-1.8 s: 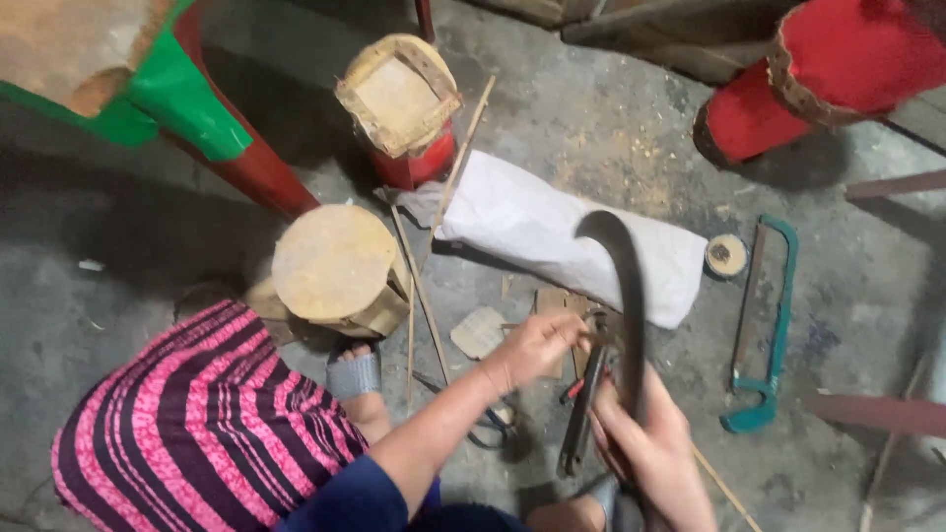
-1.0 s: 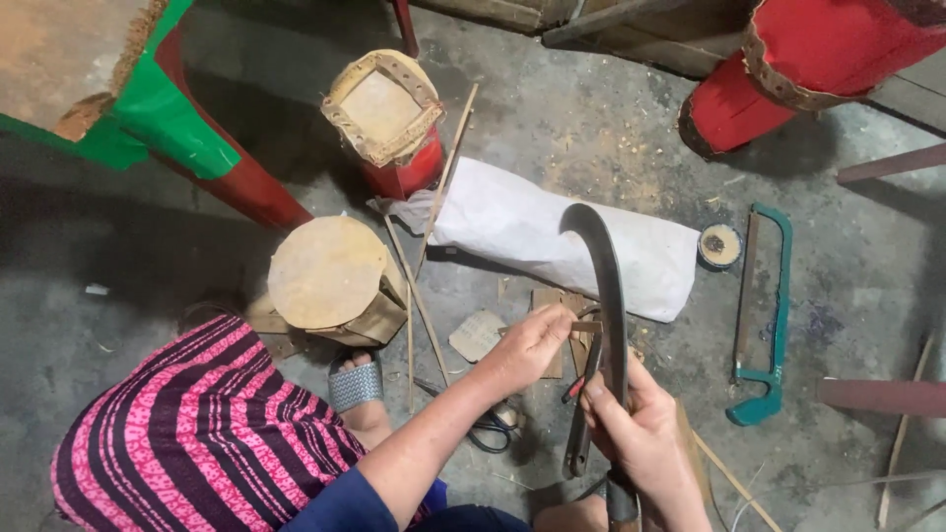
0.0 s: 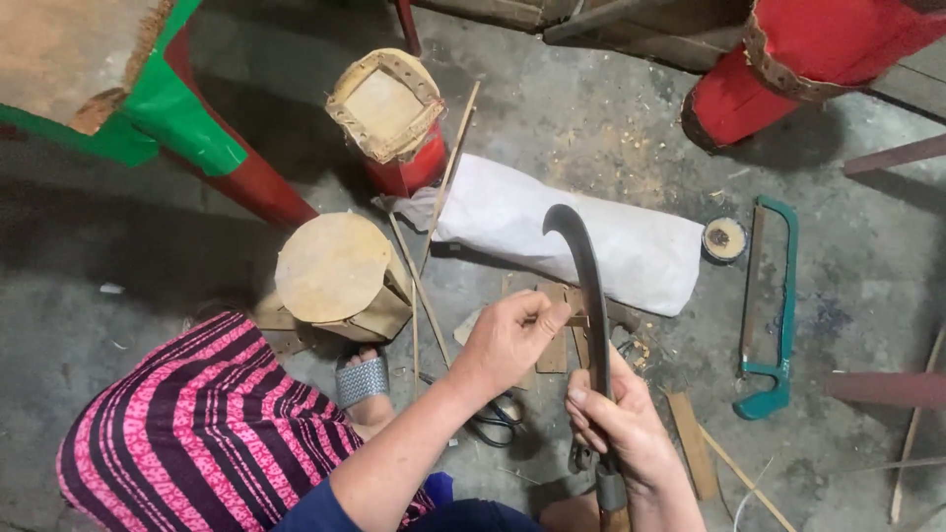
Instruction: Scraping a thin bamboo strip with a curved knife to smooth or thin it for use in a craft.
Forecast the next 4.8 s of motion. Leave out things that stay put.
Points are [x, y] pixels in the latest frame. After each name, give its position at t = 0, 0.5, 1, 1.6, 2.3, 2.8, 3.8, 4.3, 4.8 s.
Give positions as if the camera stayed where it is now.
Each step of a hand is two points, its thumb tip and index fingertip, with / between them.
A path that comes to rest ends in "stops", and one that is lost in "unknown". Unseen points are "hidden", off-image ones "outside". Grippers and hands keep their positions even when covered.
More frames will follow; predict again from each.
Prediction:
curved hooked knife: [597, 328] [570, 342] [556, 345] [535, 345] [523, 347] [531, 356] [550, 367] [562, 367] [560, 363]
thin bamboo strip: [573, 318] [554, 329] [540, 332] [514, 331] [494, 336] [647, 385] [575, 357] stops
split-off bamboo strip: hidden hidden hidden hidden hidden [461, 284] [407, 227] stops
left hand: [568, 308]/[536, 341] [568, 322]/[541, 350] [538, 321]/[509, 347] [497, 331]/[470, 363] [463, 347]/[451, 377] [431, 308]/[431, 336] [299, 450]/[285, 402] [288, 510]/[255, 473] [274, 436]/[285, 438]
right hand: [566, 388]/[565, 336] [545, 399]/[537, 346] [536, 403]/[536, 322] [523, 403]/[520, 324] [515, 380]/[520, 320] [530, 382]/[530, 341] [553, 401]/[550, 377] [562, 400]/[560, 393] [560, 399]/[559, 378]

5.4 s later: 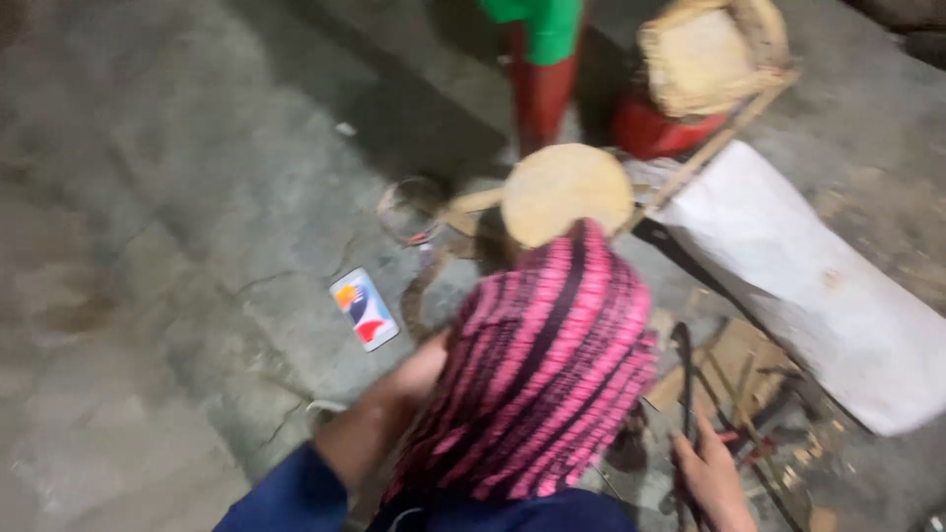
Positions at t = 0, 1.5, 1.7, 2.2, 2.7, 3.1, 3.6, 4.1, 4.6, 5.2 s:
curved hooked knife: [687, 406] outside outside outside [922, 408] [945, 448] outside [894, 427] [926, 449] [924, 453]
thin bamboo strip: [743, 417] outside outside outside [918, 488] outside [878, 397] [850, 407] [868, 415] [883, 432]
left hand: [476, 303]/[493, 290] [820, 379]/[807, 372] [780, 396]/[776, 418] [740, 436]/[750, 430] outside outside [882, 382]/[843, 422] [880, 387]/[859, 410] [889, 408]/[860, 433] [902, 419]/[874, 449]
right hand: [674, 435]/[681, 407] outside outside outside [857, 454]/[857, 414] [862, 466]/[873, 428] [892, 501]/[872, 492] [834, 485]/[825, 491] [861, 499]/[837, 514] [853, 496]/[842, 490]

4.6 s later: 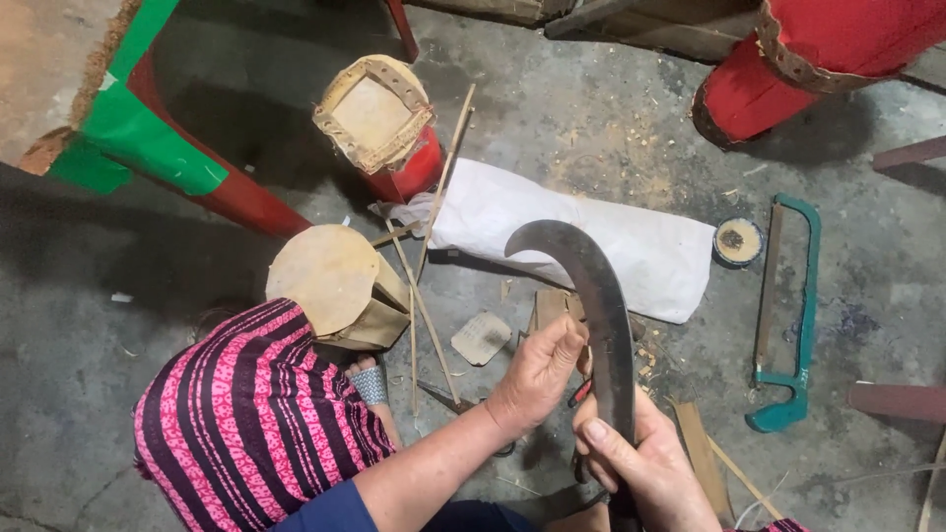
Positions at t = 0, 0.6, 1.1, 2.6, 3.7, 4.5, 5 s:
curved hooked knife: [612, 352] [622, 352] [624, 357] [758, 369] [612, 344] [626, 358] [629, 359]
thin bamboo strip: [581, 343] [591, 351] [595, 352] [645, 398] [573, 341] [557, 337] [559, 341]
left hand: [578, 335]/[589, 358] [584, 340]/[599, 365] [594, 344]/[595, 368] [581, 370]/[589, 361] [570, 331]/[568, 359] [583, 346]/[579, 362] [586, 348]/[585, 365]
right hand: [585, 418]/[589, 436] [593, 414]/[593, 411] [592, 425]/[609, 436] [689, 404]/[679, 392] [595, 412]/[587, 423] [603, 429]/[599, 435] [603, 424]/[606, 430]

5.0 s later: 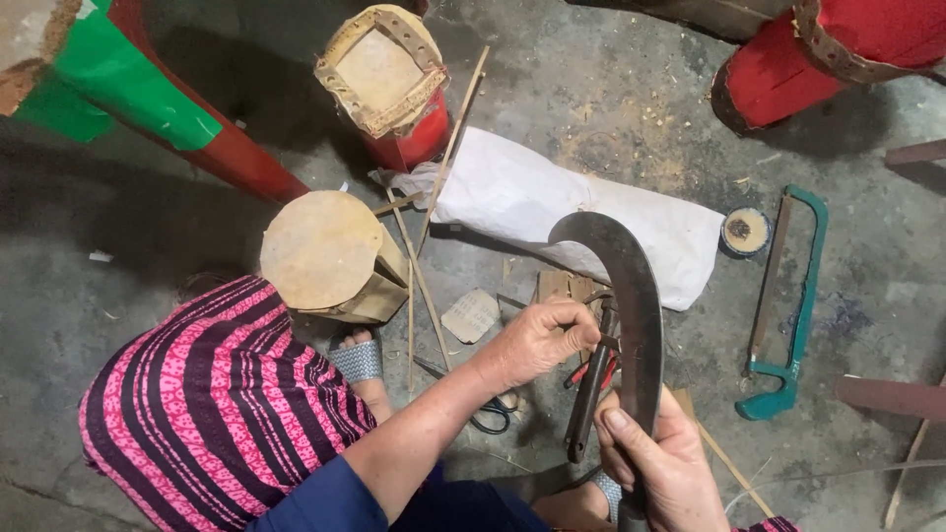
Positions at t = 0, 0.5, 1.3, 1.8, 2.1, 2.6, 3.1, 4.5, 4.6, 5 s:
curved hooked knife: [641, 347] [647, 351] [655, 356] [666, 356] [651, 353] [651, 354] [660, 360] [657, 356] [643, 360] [634, 357]
left hand: [598, 334]/[593, 350] [602, 340]/[593, 356] [604, 345]/[598, 363] [605, 346]/[601, 359] [602, 338]/[593, 356] [602, 331]/[587, 364] [599, 337]/[589, 364] [586, 320]/[569, 359] stops
right hand: [611, 412]/[612, 417] [610, 415]/[617, 426] [615, 416]/[618, 430] [618, 420]/[622, 435] [615, 410]/[619, 417] [616, 414]/[620, 419] [612, 414]/[616, 440] [614, 416]/[618, 431] [605, 414]/[612, 438] [600, 415]/[592, 386]

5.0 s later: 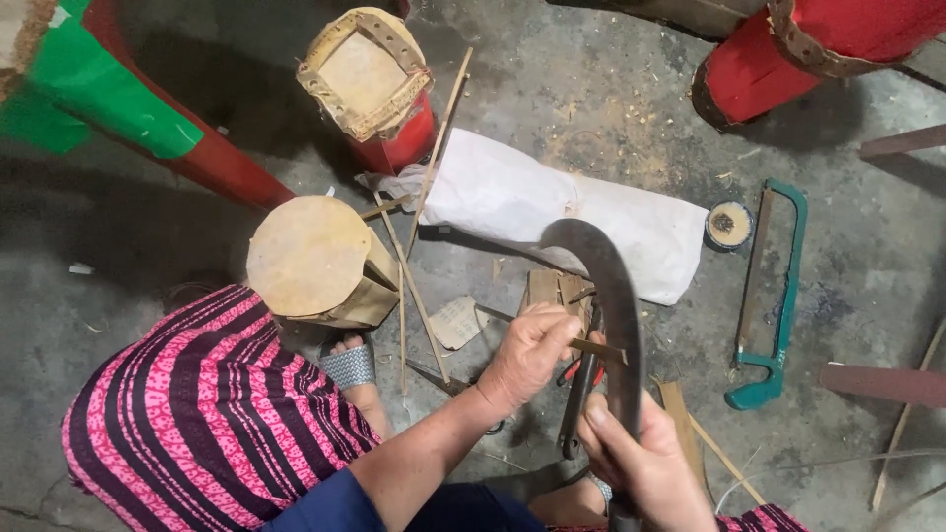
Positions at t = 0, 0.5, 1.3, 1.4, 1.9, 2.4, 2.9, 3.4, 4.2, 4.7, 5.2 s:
curved hooked knife: [622, 352] [618, 354] [618, 344] [624, 342] [599, 330] [577, 334] [573, 342] [556, 338] [560, 338] [599, 328] [622, 329]
thin bamboo strip: [559, 334] [559, 337] [563, 330] [566, 327] [560, 318] [559, 320] [558, 320] [544, 307] [574, 311] [616, 313] [618, 305]
left hand: [575, 318]/[557, 359] [575, 317]/[583, 352] [564, 311]/[573, 337] [553, 312]/[567, 324] [537, 312]/[543, 334] [526, 308]/[526, 333] [520, 310]/[525, 330] [521, 310]/[536, 316] [519, 337]/[515, 300] [489, 303]/[460, 263] [455, 266]/[453, 258]
right hand: [591, 410]/[582, 382] [584, 404]/[596, 420] [588, 385]/[594, 385] [595, 381]/[591, 362] [578, 373]/[590, 406] [557, 368]/[555, 359] [550, 378]/[554, 371] [543, 370]/[539, 380] [545, 352]/[538, 362] [575, 358]/[585, 358] [598, 360]/[613, 378]

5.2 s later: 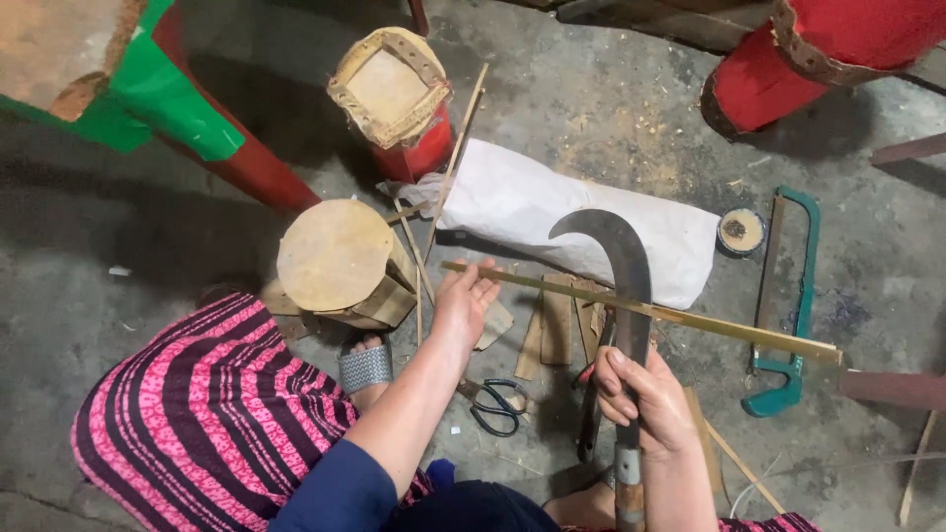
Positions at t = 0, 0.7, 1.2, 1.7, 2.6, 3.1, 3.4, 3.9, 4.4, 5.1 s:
curved hooked knife: [633, 325] [748, 332] [650, 325] [649, 326] [652, 331] [649, 334] [646, 332] [653, 331] [666, 328] [661, 329]
thin bamboo strip: [628, 304] [518, 280] [571, 314] [556, 303] [559, 302] [569, 311] [567, 313] [568, 319] [584, 329] [587, 335]
left hand: [471, 269]/[469, 262] [510, 258]/[529, 262] [589, 310]/[595, 336] [603, 312]/[596, 332] [608, 314]/[599, 333] [609, 319]/[603, 340] [604, 319]/[616, 318] [520, 315]/[513, 276] [522, 325]/[518, 291] [533, 330]/[547, 317]
right hand: [610, 355]/[625, 373] [694, 388]/[704, 313] [616, 395]/[626, 409] [615, 392]/[619, 399] [615, 390]/[614, 389] [614, 388]/[622, 391] [613, 379]/[608, 368] [617, 382]/[623, 390] [627, 389]/[633, 398] [624, 386]/[629, 398]

